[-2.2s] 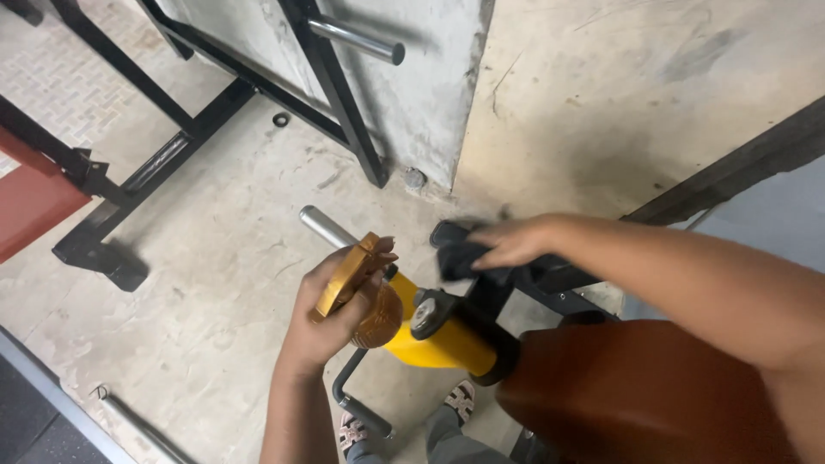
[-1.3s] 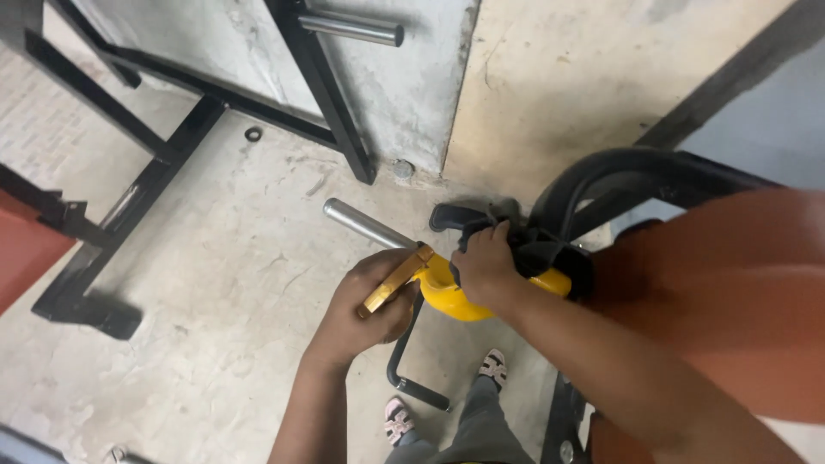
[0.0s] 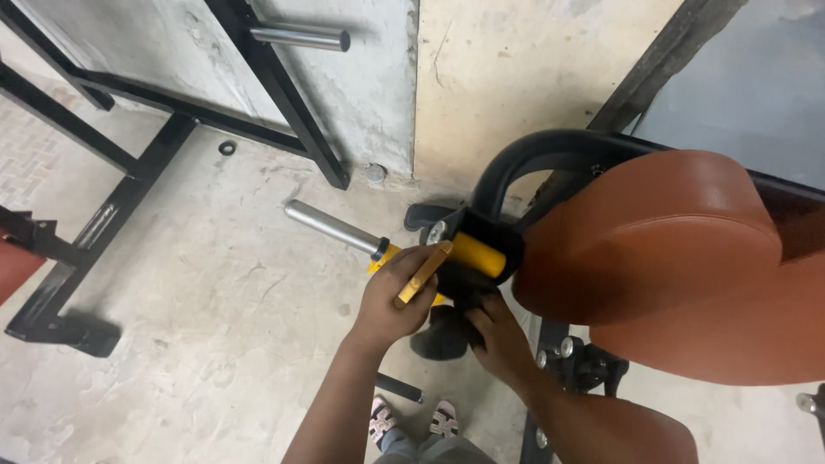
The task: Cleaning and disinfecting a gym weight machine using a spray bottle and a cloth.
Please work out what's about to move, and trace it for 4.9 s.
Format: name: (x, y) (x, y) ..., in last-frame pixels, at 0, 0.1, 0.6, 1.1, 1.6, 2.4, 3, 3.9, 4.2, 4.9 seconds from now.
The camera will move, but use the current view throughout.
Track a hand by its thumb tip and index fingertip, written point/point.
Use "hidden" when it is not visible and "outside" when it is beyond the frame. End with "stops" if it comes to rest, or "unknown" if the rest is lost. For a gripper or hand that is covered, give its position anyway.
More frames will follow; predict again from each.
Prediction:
amber spray bottle: (423, 277) (437, 277) (457, 267) (409, 293) (358, 303) (304, 300) (284, 295) (326, 299) (354, 308) (344, 329)
dark gray cloth: (454, 313) (469, 325) (512, 296) (466, 210) (471, 254) (390, 280) (396, 258) (402, 280) (455, 296) (415, 276)
left hand: (435, 283)/(441, 247) (446, 282)/(449, 249) (467, 272)/(457, 254) (428, 285)/(411, 260) (374, 287)/(359, 265) (323, 294)/(315, 272) (303, 289)/(301, 271) (343, 293)/(341, 268) (370, 305)/(366, 278) (363, 315)/(351, 289)
right hand: (473, 339)/(467, 309) (490, 350)/(490, 314) (526, 314)/(550, 271) (456, 236)/(465, 190) (474, 295)/(454, 262) (398, 293)/(400, 264) (382, 265)/(402, 228) (404, 312)/(386, 288) (462, 319)/(454, 293) (416, 303)/(402, 278)

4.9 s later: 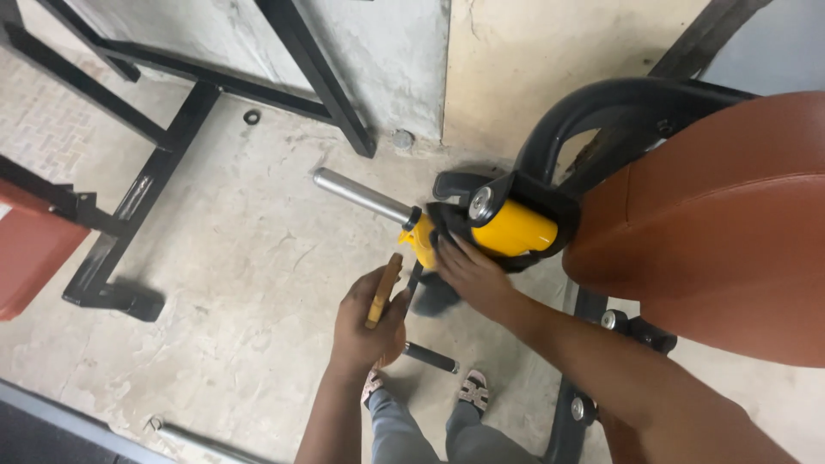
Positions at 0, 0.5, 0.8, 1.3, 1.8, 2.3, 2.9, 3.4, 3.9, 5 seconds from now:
amber spray bottle: (385, 308) (396, 299) (397, 303) (401, 308) (345, 292) (266, 275) (249, 258) (243, 240) (234, 222) (288, 188)
dark gray cloth: (454, 251) (442, 244) (443, 242) (490, 280) (457, 283) (428, 300) (384, 249) (343, 155) (373, 200) (364, 184)
left hand: (405, 294)/(391, 266) (414, 289)/(401, 263) (417, 293)/(404, 264) (422, 303)/(411, 273) (365, 286)/(359, 255) (288, 269)/(291, 236) (274, 244)/(286, 219) (269, 222)/(276, 212) (255, 207)/(264, 189) (300, 186)/(309, 167)
right hand: (455, 280)/(440, 253) (442, 269)/(428, 243) (454, 283)/(438, 260) (535, 264)/(513, 252) (457, 266)/(448, 253) (434, 301)/(435, 285) (385, 246)/(377, 244) (332, 177)/(355, 153) (368, 210)/(378, 196) (356, 191)/(372, 179)

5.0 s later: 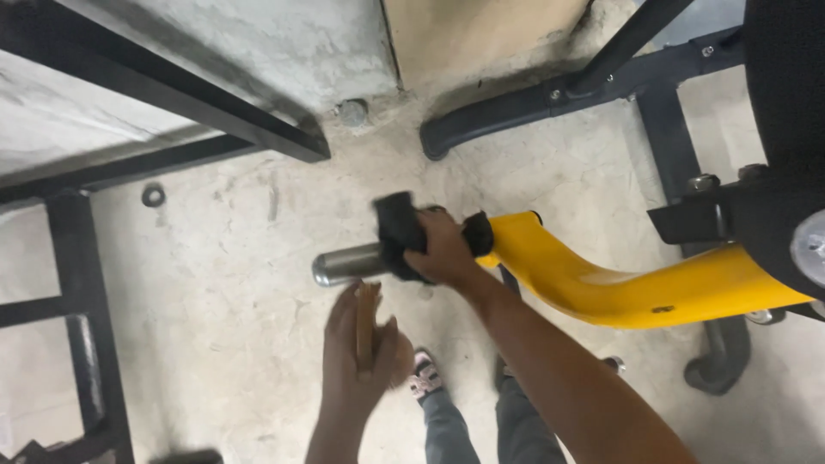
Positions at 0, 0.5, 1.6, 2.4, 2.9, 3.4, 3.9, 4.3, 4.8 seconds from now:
amber spray bottle: (375, 336) (394, 288) (411, 282) (410, 273) (410, 275) (422, 272) (422, 270) (417, 270) (409, 275)
dark gray cloth: (410, 237) (553, 182) (475, 202) (505, 192) (480, 213) (516, 201) (505, 187) (480, 192) (465, 192)
left hand: (389, 321)/(368, 284) (408, 280)/(404, 261) (414, 286)/(412, 277) (409, 284)/(408, 280) (408, 288)/(406, 283) (421, 287)/(418, 274) (420, 286)/(416, 273) (419, 281)/(416, 272) (420, 279)/(416, 270)
right hand: (409, 253)/(412, 224) (493, 185)/(520, 163) (471, 199)/(477, 203) (500, 195)/(517, 199) (477, 208)/(484, 214) (502, 197)/(518, 201) (497, 190)/(513, 192) (477, 209)/(493, 211) (457, 228)/(476, 198)

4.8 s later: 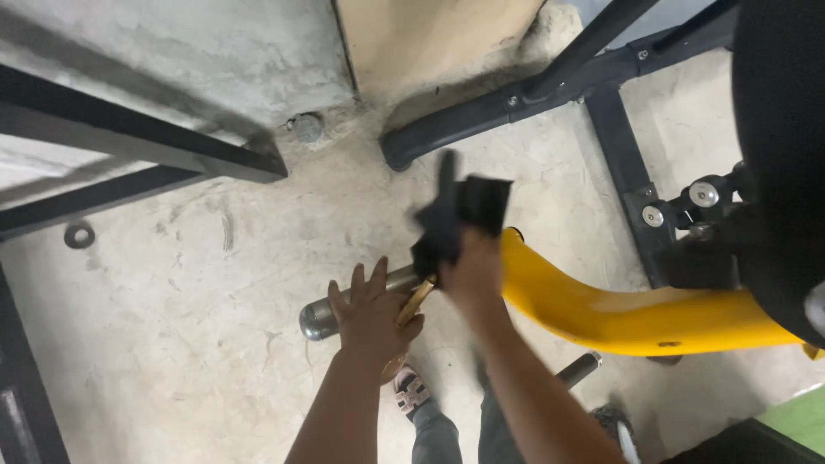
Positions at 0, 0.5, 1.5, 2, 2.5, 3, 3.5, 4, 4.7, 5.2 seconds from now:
amber spray bottle: (406, 317) (402, 340) (403, 344) (413, 344) (415, 354) (456, 358) (548, 412) (600, 442) (627, 446) (633, 444)
dark gray cloth: (458, 217) (453, 256) (510, 340) (480, 305) (515, 388) (484, 320) (547, 392) (644, 372) (604, 372) (614, 365)
left hand: (419, 321)/(412, 309) (423, 330)/(416, 309) (428, 334)/(423, 316) (434, 336)/(428, 320) (444, 340)/(432, 319) (466, 372)/(462, 347) (557, 418)/(551, 395) (601, 450)/(600, 424) (632, 446)/(631, 402) (639, 449)/(633, 398)
right hand: (452, 257)/(470, 222) (466, 309)/(467, 277) (514, 348)/(529, 329) (465, 318)/(478, 302) (522, 422)/(545, 386) (495, 333)/(506, 312) (569, 440)/(562, 399) (659, 390)/(660, 365) (614, 407)/(615, 375) (605, 397)/(621, 373)

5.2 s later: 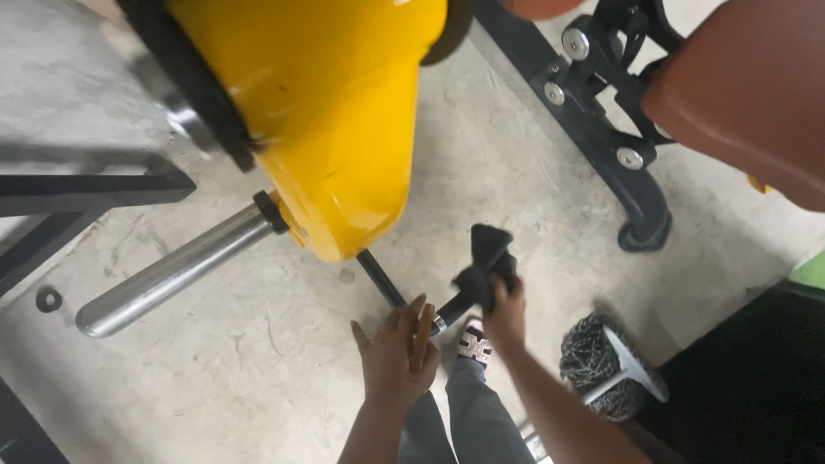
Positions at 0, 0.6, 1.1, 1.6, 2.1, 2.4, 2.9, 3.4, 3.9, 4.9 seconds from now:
amber spray bottle: (420, 342) (412, 338) (416, 341) (331, 389) (69, 463) outside outside outside outside outside
dark gray cloth: (486, 267) (473, 277) (494, 255) (352, 299) (111, 372) (33, 311) outside outside outside outside
left hand: (427, 345)/(419, 294) (422, 342)/(411, 290) (431, 344)/(423, 294) (354, 398)/(292, 326) (106, 462)/outside outside outside outside outside outside
right hand: (485, 303)/(493, 272) (456, 291)/(478, 289) (496, 285)/(491, 254) (340, 433)/(331, 346) outside/(124, 387) outside/(13, 371) (19, 289)/(55, 211) outside outside outside

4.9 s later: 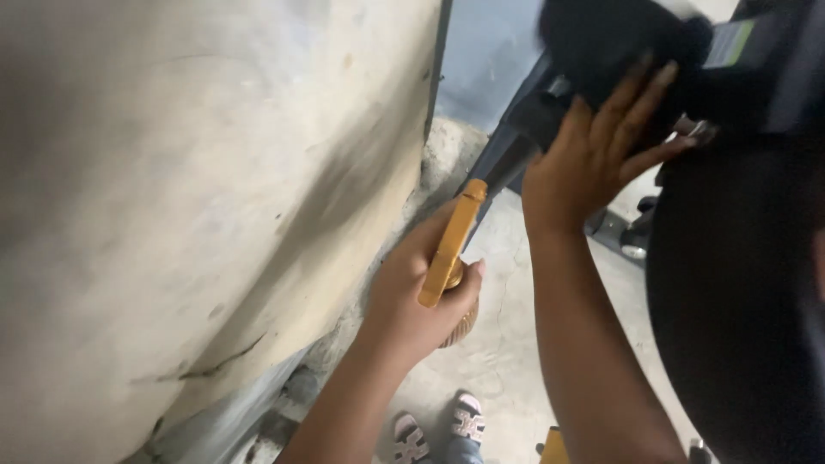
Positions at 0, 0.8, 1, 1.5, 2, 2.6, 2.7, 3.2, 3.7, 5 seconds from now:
amber spray bottle: (451, 268) (404, 314) (402, 323) (424, 351) (441, 342) (466, 324) (465, 327) (456, 298) (453, 305) (439, 344)
dark gray cloth: (612, 64) (463, 155) (495, 90) (472, 207) (499, 268) (539, 221) (512, 234) (488, 231) (454, 214) (471, 214)
left hand: (480, 262)/(465, 197) (437, 304)/(405, 257) (435, 312)/(400, 263) (453, 341)/(422, 290) (472, 330)/(446, 284) (493, 320)/(469, 280) (491, 321)/(468, 282) (477, 302)/(460, 269) (473, 293)/(452, 263) (449, 339)/(441, 320)
right hand: (568, 132)/(577, 102) (474, 186)/(477, 183) (475, 129)/(494, 103) (461, 230)/(452, 203) (510, 275)/(506, 255) (573, 192)/(549, 176) (545, 205)/(526, 192) (482, 254)/(488, 227) (464, 249)/(448, 223) (462, 265)/(454, 230)

